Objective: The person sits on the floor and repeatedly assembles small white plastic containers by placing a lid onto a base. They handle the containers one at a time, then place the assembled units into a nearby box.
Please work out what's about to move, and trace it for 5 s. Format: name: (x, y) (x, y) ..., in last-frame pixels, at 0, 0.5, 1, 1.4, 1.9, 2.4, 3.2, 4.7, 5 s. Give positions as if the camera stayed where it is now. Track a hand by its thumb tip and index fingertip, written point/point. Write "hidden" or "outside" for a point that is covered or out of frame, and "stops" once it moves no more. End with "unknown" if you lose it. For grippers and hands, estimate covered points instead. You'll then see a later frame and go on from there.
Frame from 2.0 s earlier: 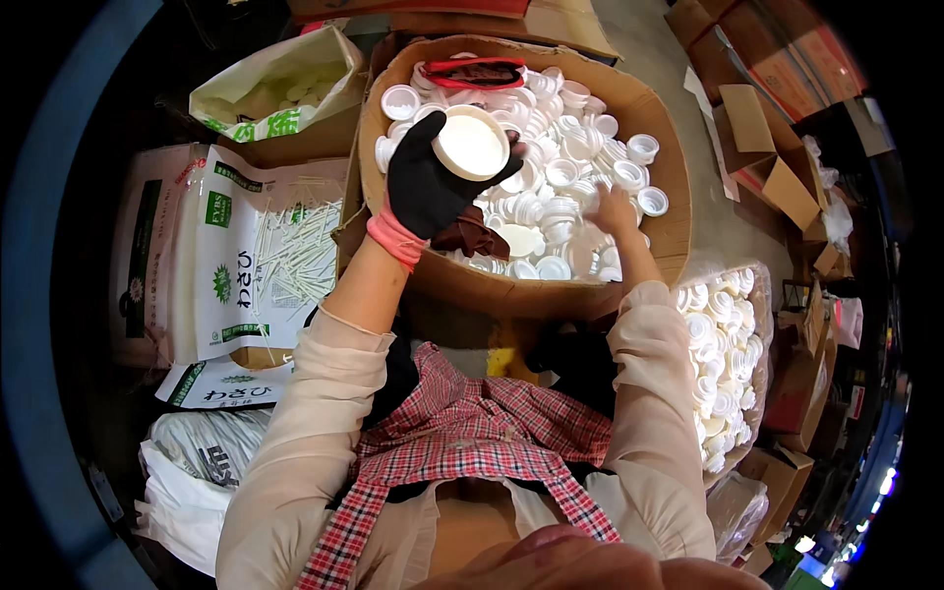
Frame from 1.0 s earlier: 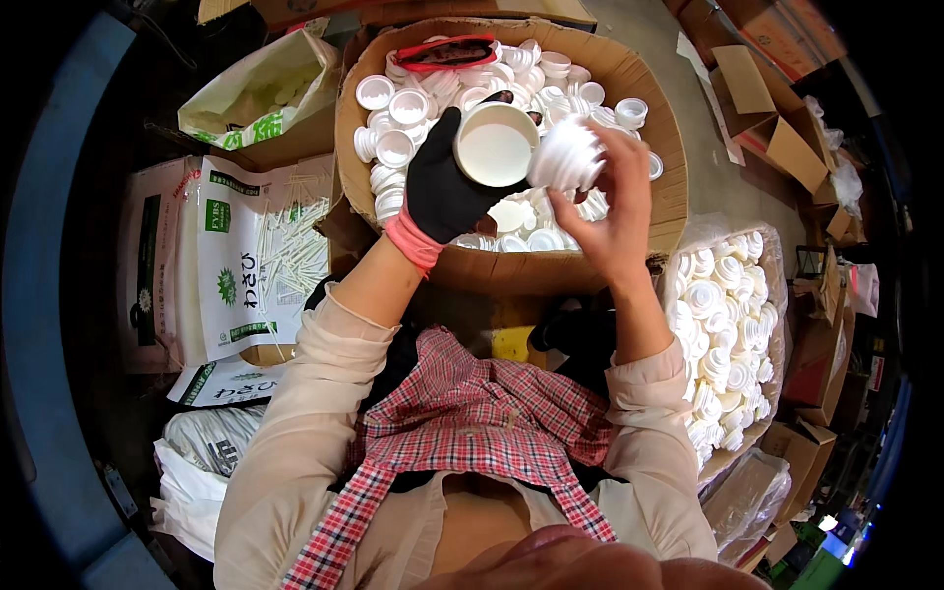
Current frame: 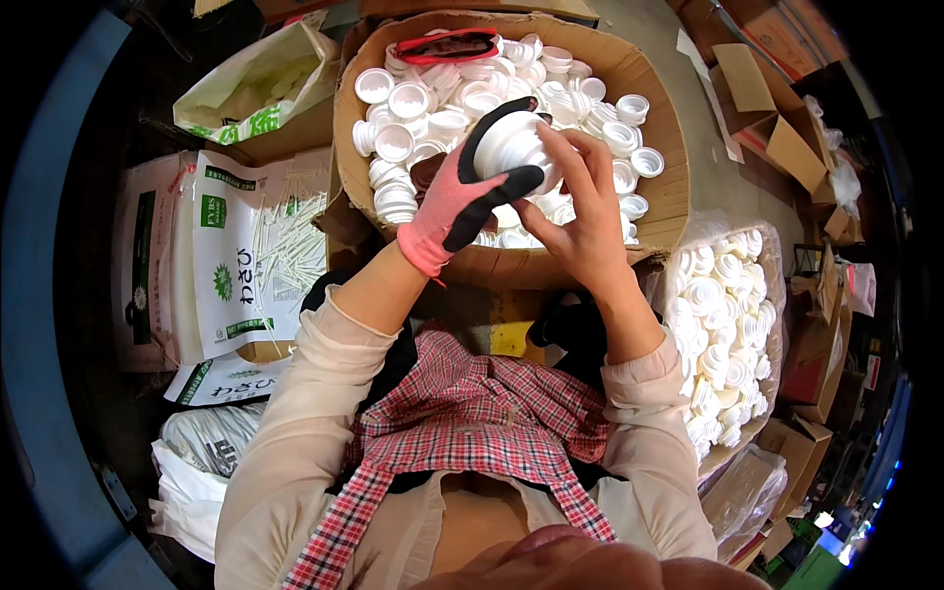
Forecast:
shallow white plastic base: (501, 145) (514, 145) (564, 164) (733, 277) hidden hidden hidden hidden hidden
ridged white plastic lid: (524, 156) (526, 150) (573, 172) (736, 278) hidden hidden hidden hidden hidden
shallow white plastic base: hidden hidden hidden hidden hidden hidden (443, 121) (479, 142) (489, 149)
ridged white plastic lid: hidden hidden hidden hidden hidden hidden hidden (546, 154) (511, 160)
left hand: (532, 172)/(525, 115) (492, 159)/(509, 148) (552, 178)/(546, 153) (539, 157)/(545, 138) (513, 148)/(513, 143) (492, 127)/(501, 121) (428, 125)/(440, 109) (462, 133)/(496, 97) (483, 146)/(502, 114)
right hand: (520, 210)/(547, 126) (522, 190)/(542, 134) (615, 134)/(577, 137) (733, 282)/(747, 271) (724, 344)/(745, 339) (570, 214)/(571, 196) (495, 183)/(523, 166) (539, 181)/(556, 124) (499, 193)/(528, 137)

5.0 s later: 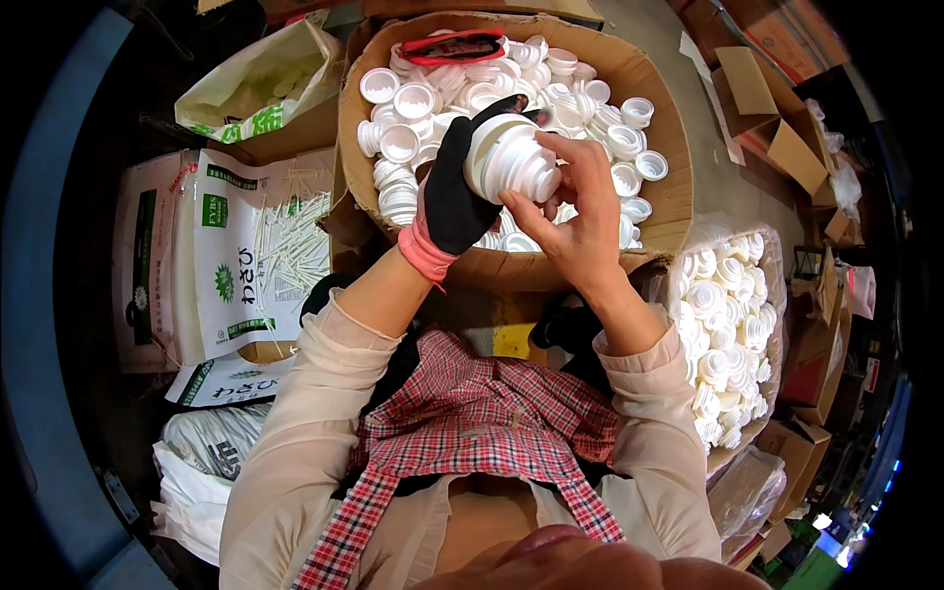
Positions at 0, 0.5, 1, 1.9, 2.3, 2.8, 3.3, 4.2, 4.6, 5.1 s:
shallow white plastic base: (497, 152) (493, 154) (523, 167) (766, 269) hidden hidden hidden hidden hidden hidden
ridged white plastic lid: (522, 165) (518, 164) (540, 171) (768, 268) (755, 259) hidden hidden hidden hidden hidden
assembled white plastic container: hidden hidden hidden hidden hidden (720, 357) (760, 360) (758, 340) (755, 342) hidden
left hand: (493, 150)/(512, 118) (511, 168)/(516, 118) (523, 203)/(525, 155) (537, 268)/(552, 227) (533, 266)/(545, 227) unknown
right hand: (509, 198)/(539, 142) (506, 205)/(535, 141) (586, 117)/(537, 138) (774, 262)/(780, 276) (763, 257)/(768, 269) (729, 353)/(742, 360) (770, 357)/(765, 365) (756, 339)/(773, 346) (761, 387)/(765, 397) (804, 510)/(800, 527)

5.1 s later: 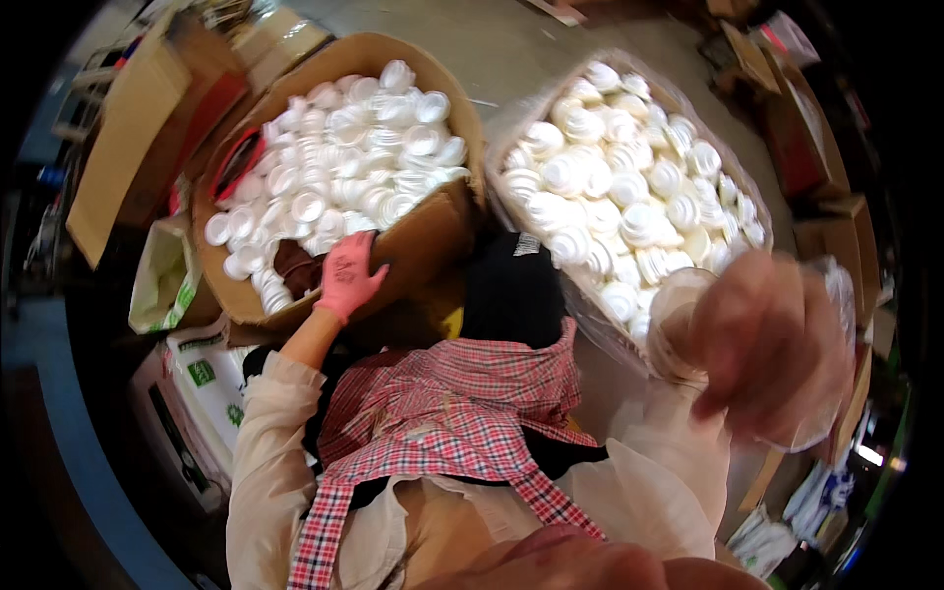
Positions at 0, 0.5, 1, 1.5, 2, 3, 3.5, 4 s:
shallow white plastic base: hidden hidden hidden hidden hidden (278, 432) (278, 432) (304, 424)
left hand: (384, 264)/(370, 234) (282, 348)/(260, 325) (227, 413)/(221, 405) (231, 407)/(224, 399) (240, 410)/(233, 404) (287, 383)/(284, 386) (285, 301)/(276, 304) (306, 438)/(305, 443)
right hand: (756, 411)/(771, 446) outside outside outside outside (329, 271)/(323, 273) (328, 282)/(332, 279) (329, 283)/(316, 281)

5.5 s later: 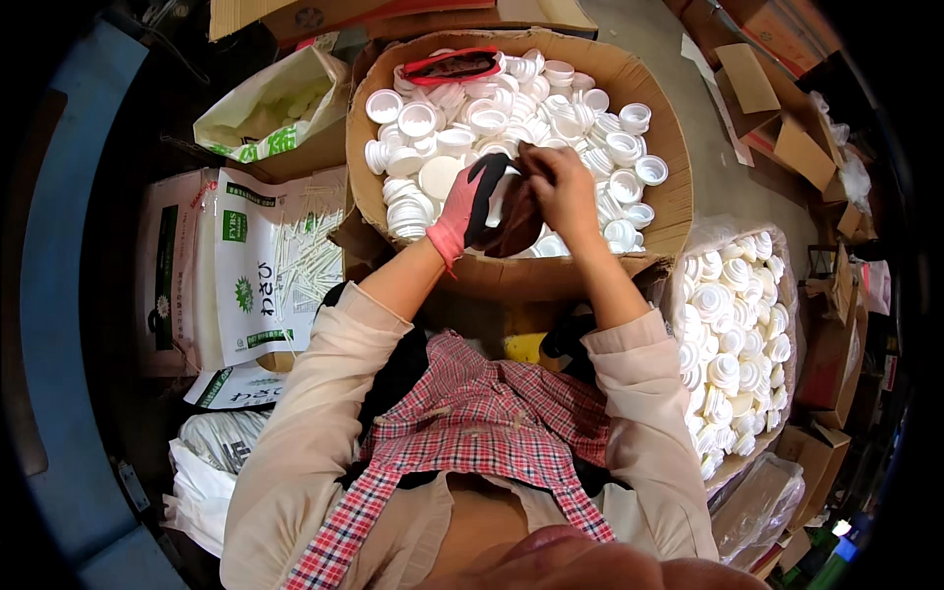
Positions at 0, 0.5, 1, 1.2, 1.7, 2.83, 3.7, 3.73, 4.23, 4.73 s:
shallow white plastic base: (441, 177) (468, 165) (494, 155) (476, 155) (426, 157) (395, 139) (444, 131) (443, 133) (456, 150) (458, 157)
ridged white plastic lid: hidden hidden hidden hidden hidden hidden (543, 134) (542, 134) (503, 162) (474, 161)
brown cloth: (519, 215) (548, 206) (496, 208) (499, 208) (465, 211) (471, 234) stops
left hand: (509, 189)/(510, 168) (452, 187)/(458, 158) (459, 133)/(510, 161) (489, 171)/(506, 163) (446, 164)/(438, 139) (332, 124)/(407, 101) (386, 113)/(456, 98) (382, 107)/(461, 98) (480, 166)/(462, 117) (458, 163)/(464, 124)
right hand: (533, 179)/(529, 157) (549, 200)/(548, 174) (493, 205)/(485, 187) (503, 172)/(500, 151) (456, 183)/(466, 179) (486, 160)/(471, 155) (546, 170)/(567, 105) (547, 169)/(568, 105) (499, 199)/(510, 130) (492, 199)/(478, 144)

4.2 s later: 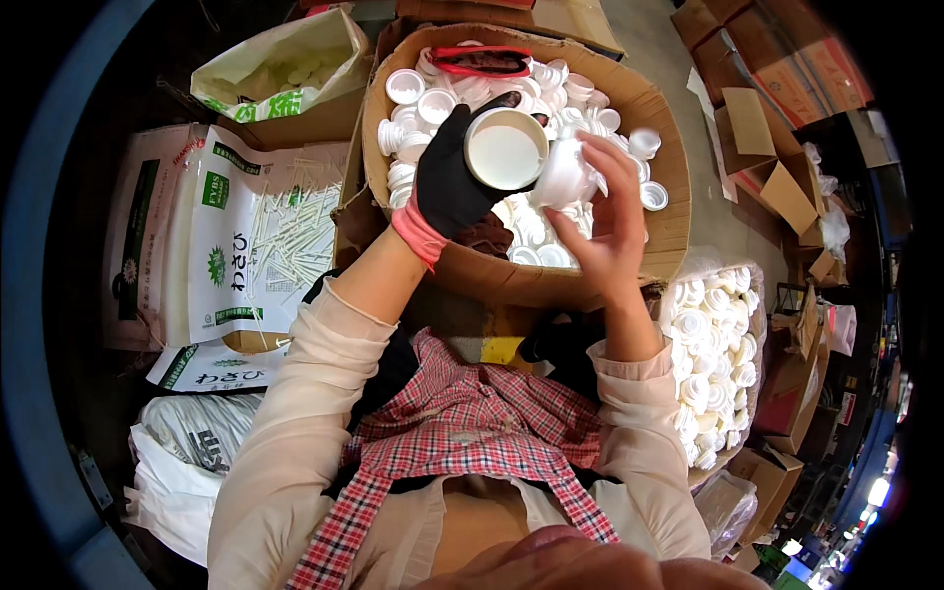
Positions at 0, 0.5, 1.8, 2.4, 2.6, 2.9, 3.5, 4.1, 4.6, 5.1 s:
shallow white plastic base: (497, 212) (497, 212) (497, 212) (497, 212) (497, 212) (494, 204) (487, 188) (458, 108) (517, 148) (482, 134)
shallow white plastic base: (506, 149) (512, 157) (570, 168) hidden hidden hidden hidden hidden hidden hidden
ridged white plastic lid: (566, 174) (532, 166) (575, 176) hidden hidden hidden hidden hidden hidden hidden
ridged white plastic lid: hidden hidden hidden hidden hidden hidden hidden hidden (561, 176) (592, 160)
left hand: (530, 171)/(522, 118) (515, 163)/(528, 127) (543, 182)/(553, 153) (519, 162)/(530, 156) (525, 172)/(535, 165) (508, 158)/(518, 148) (502, 166)/(492, 148) (424, 91)/(465, 91) (528, 191)/(520, 117) (434, 91)/(511, 95)
right hand: (550, 209)/(584, 147) (537, 206)/(550, 151) (583, 203)/(602, 157) (714, 371)/(729, 375) (703, 379)/(724, 374) (727, 347)/(744, 339) (507, 191)/(509, 192) (502, 176)/(498, 167) (546, 180)/(550, 142) (623, 201)/(608, 132)

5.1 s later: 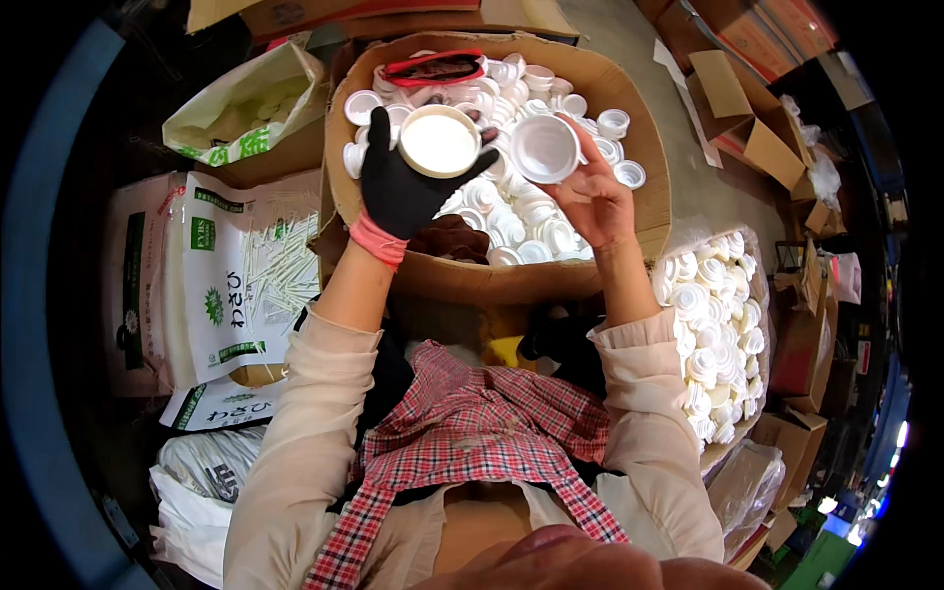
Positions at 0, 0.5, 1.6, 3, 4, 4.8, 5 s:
shallow white plastic base: (440, 142) (447, 151) (463, 168) (752, 336) hidden hidden hidden
ridged white plastic lid: (546, 149) (531, 156) (481, 180) (755, 337) hidden hidden hidden
left hand: (375, 111)/(455, 99) (428, 131)/(469, 108) (439, 164)/(470, 125) (478, 172)/(491, 163) (460, 176)/(463, 168) (458, 216)/(461, 203) (460, 216)/(463, 204)
right hand: (584, 186)/(559, 118) (516, 202)/(544, 124) (471, 222)/(490, 154) (750, 329)/(755, 336) (698, 396)/(716, 397) (628, 381)/(650, 366) (667, 366)/(698, 362)

